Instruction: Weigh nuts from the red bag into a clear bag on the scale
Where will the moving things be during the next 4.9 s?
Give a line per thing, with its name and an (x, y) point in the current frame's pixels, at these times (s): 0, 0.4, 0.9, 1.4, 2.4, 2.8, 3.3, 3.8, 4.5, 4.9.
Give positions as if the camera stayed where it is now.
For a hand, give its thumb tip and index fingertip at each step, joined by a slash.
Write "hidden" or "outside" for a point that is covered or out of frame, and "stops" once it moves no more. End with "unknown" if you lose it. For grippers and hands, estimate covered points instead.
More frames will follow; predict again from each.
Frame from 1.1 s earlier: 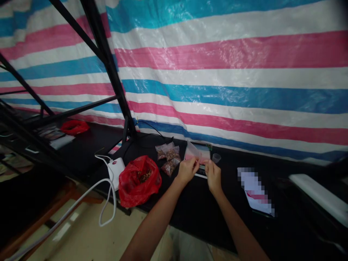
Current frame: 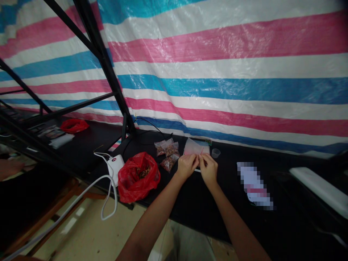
small clear zip bag of nuts: (192, 150) (195, 151) (194, 151) (200, 157) (199, 158) stops
left hand: (198, 159)/(196, 161) (193, 156)/(191, 156) (198, 160)/(196, 162) (199, 165)/(205, 155) (204, 166)/(201, 150) (206, 168)/(202, 151) (206, 169)/(202, 151) (207, 170)/(204, 152) (203, 166)/(201, 151) (203, 164)/(202, 151)
right hand: (200, 156)/(198, 161) (201, 157)/(200, 160) (201, 158)/(201, 159) (203, 156)/(202, 154) (204, 156)/(203, 154) (204, 156)/(204, 155) (205, 156)/(204, 155) (206, 156)/(205, 155) (201, 157)/(202, 158) (202, 157)/(201, 156)

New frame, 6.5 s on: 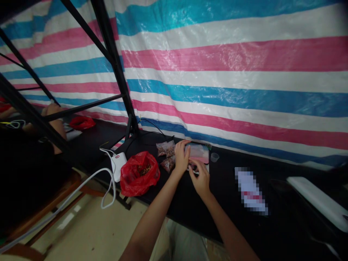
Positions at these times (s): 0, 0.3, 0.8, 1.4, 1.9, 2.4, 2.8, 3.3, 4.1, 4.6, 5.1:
red plastic bag of nuts: (140, 174) (140, 174) (140, 174) (140, 174) (140, 174) (140, 174) (143, 173) (141, 175) (153, 185) (155, 179) (155, 179)
small clear plastic cup: (215, 157) (215, 157) (215, 157) (215, 157) (213, 158) (216, 157) (212, 153) (150, 177) (159, 181) (164, 175) (165, 176)
small clear zip bag of nuts: (186, 152) (170, 158) (170, 159) (170, 159) (169, 161) (169, 161) (169, 161) (169, 161) (169, 161) hidden hidden
left hand: (190, 148)/(191, 142) (177, 148)/(181, 147) (179, 149)/(183, 149) (180, 149)/(183, 150) (179, 166)/(183, 167) (130, 172)/(129, 162) (139, 164)/(140, 157) (133, 157)/(136, 156) (144, 168)/(147, 171) (152, 157)/(157, 157) (152, 157)/(156, 158)
right hand: (191, 167)/(189, 160) (185, 171)/(181, 164) (184, 172)/(180, 164) (185, 173)/(181, 169) (216, 159)/(214, 160) (211, 157)/(220, 154) (202, 154)/(209, 148) (148, 184)/(148, 173) (162, 183)/(158, 179) (164, 182)/(163, 174) (163, 181)/(164, 172)

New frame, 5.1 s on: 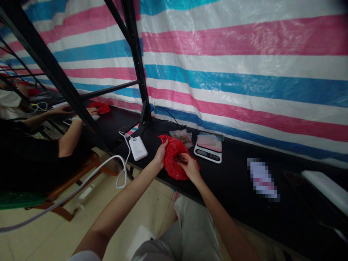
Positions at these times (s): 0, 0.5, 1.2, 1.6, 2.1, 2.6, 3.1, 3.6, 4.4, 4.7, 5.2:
red plastic bag of nuts: (176, 157) (169, 155) (166, 153) (166, 153) (166, 153) (166, 153) (166, 153) (169, 158) (168, 155) (168, 154) (170, 158)
small clear plastic cup: (179, 159) (196, 150) (235, 143) (231, 141) (228, 134) (228, 131) (204, 157) (192, 167) (191, 168) (193, 167) (174, 164)
small clear zip bag: (209, 141) (209, 141) (214, 141) (213, 141) (215, 138) (215, 138) (208, 140) stops
left hand: (170, 140)/(173, 142) (156, 137)/(155, 131) (217, 147)/(214, 134) (219, 147)/(218, 137) (225, 141)/(225, 136) (223, 141)/(222, 134) (203, 141)/(203, 137) (185, 159)/(187, 155) (186, 168)/(184, 165) (192, 166)/(191, 163) (179, 153)/(183, 148)
right hand: (178, 163)/(178, 155) (193, 155)/(194, 146) (231, 147)/(232, 140) (228, 144)/(228, 138) (230, 136)/(224, 132) (232, 134)/(224, 128) (204, 161)/(202, 152) (191, 170)/(189, 162) (189, 171)/(189, 163) (190, 171)/(191, 163) (173, 169)/(174, 160)

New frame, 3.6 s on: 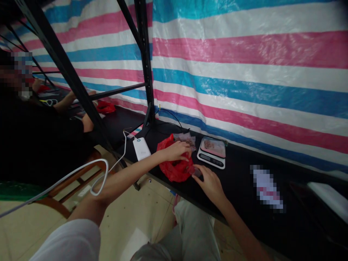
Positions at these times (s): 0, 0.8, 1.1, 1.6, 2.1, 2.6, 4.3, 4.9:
red plastic bag of nuts: (175, 161) (174, 158) (175, 157) (175, 161) (178, 174) (184, 177) (194, 173) (182, 162)
small clear plastic cup: (196, 171) (194, 172) (196, 172) (178, 167) (186, 177) (198, 178) (203, 172) (218, 167)
left hand: (189, 163)/(191, 158) (189, 172)/(187, 168) (196, 170)/(195, 168) (182, 157)/(187, 152) (181, 162)/(179, 158) (181, 163)/(185, 164) (198, 155)/(198, 156) (179, 149)/(180, 143)
right hand: (194, 174)/(193, 167) (192, 175)/(193, 168) (193, 175)/(195, 167) (177, 172)/(178, 163) (185, 182)/(184, 174) (201, 179)/(198, 178) (201, 175)/(200, 166) (216, 171)/(218, 163)

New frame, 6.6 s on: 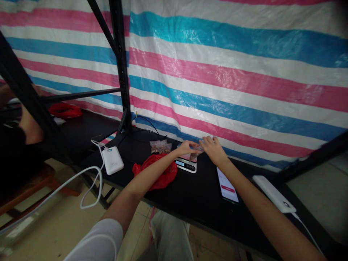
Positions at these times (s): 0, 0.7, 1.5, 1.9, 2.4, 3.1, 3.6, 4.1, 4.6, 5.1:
red plastic bag of nuts: (156, 171) (156, 171) (166, 193) (172, 189) (176, 186) (181, 183) (178, 186) (179, 186) (181, 183) (181, 183)
small clear plastic cup: (202, 145) (195, 162) (175, 183) (180, 181) (182, 180) stops
left hand: (200, 153)/(200, 148) (189, 150)/(189, 145) (167, 172)/(166, 174) (167, 168)/(167, 169) (174, 166)/(172, 165) (180, 161)/(180, 159) (177, 165)/(179, 168) (173, 168)/(174, 167) (175, 165)/(178, 165) (176, 164)/(180, 164)
right hand: (206, 145)/(200, 142) (195, 164)/(192, 156) (175, 185)/(174, 179) (184, 182)/(182, 181) (184, 182)/(183, 179) (184, 183)/(183, 177) (183, 183)/(183, 177) (188, 183)/(187, 180) (185, 181)/(185, 177) (184, 182)/(184, 176)

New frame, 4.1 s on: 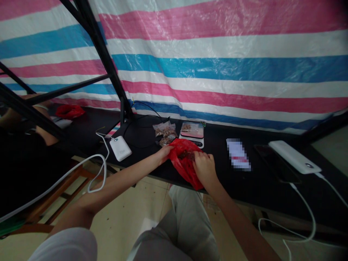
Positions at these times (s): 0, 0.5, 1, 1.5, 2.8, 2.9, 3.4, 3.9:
red plastic bag of nuts: (185, 162) (187, 159) (187, 160) (185, 158) (184, 156) (184, 157) (182, 160) (183, 157)
left hand: (178, 147)/(179, 146) (180, 144)/(182, 143) (180, 142)/(184, 142) (175, 140)/(182, 144) (173, 139)/(179, 141) (175, 142)/(178, 144) (180, 155)/(180, 151) (181, 151)/(181, 147)

